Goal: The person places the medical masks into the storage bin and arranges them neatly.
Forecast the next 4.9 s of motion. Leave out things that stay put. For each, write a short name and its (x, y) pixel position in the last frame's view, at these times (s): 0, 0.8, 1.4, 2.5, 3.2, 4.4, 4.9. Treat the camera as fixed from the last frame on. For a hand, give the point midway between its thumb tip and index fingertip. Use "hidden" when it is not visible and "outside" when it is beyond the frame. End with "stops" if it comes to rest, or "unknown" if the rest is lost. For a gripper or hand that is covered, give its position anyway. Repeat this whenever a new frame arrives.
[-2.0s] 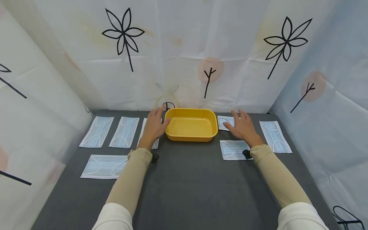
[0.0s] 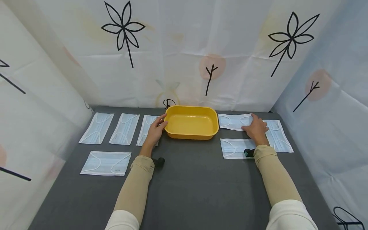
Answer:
light blue medical mask: (236, 122) (236, 122) (238, 120) (240, 108) (228, 106) (200, 111) (194, 115)
right hand: (248, 120) (253, 119) (256, 118) (258, 106) (247, 102) (217, 107) (209, 109)

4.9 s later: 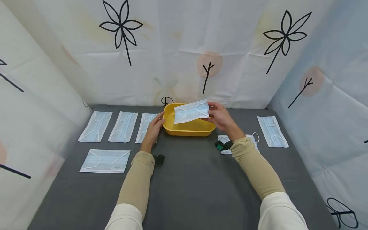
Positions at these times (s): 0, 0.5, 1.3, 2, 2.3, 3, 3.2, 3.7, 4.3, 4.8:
light blue medical mask: (191, 112) (186, 115) (183, 119) (184, 122) stops
right hand: (206, 106) (199, 109) (195, 113) (192, 115) (192, 115) (200, 115) (204, 116) (217, 118) (233, 123) (244, 129)

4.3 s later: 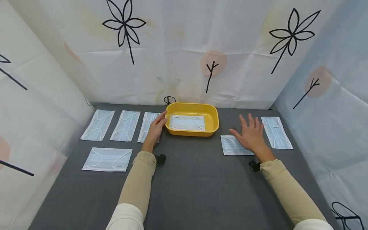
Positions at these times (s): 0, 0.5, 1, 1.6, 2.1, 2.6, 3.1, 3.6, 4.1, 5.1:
light blue medical mask: (240, 145) (240, 145) (240, 145) (240, 145) (240, 145) (240, 144) (238, 144) (239, 141) (239, 139) (243, 130)
right hand: (236, 123) (247, 130) (248, 137) (247, 139) (248, 140) (249, 139) (253, 136) (253, 134) (254, 131) (257, 120)

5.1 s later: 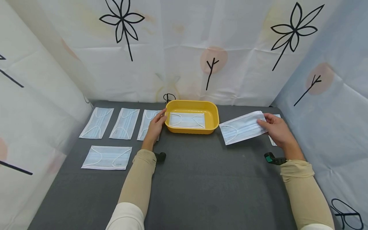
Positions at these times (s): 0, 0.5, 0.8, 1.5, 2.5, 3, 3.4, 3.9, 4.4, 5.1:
light blue medical mask: (244, 128) (244, 121) (241, 115) (227, 105) (203, 103) (196, 105) (191, 108) (188, 111) (186, 114) (187, 116)
right hand: (257, 118) (259, 111) (257, 107) (243, 97) (217, 95) (209, 96) (203, 99) (198, 103) (194, 107) (195, 108)

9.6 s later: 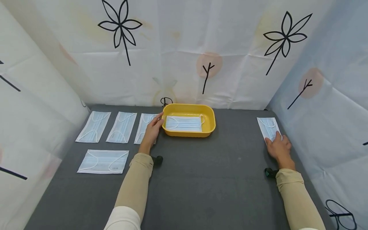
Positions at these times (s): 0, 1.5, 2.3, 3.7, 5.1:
light blue medical mask: (271, 132) (266, 131) (267, 128) (258, 114) (232, 104)
right hand: (274, 136) (276, 140) (276, 138) (272, 118) (249, 103)

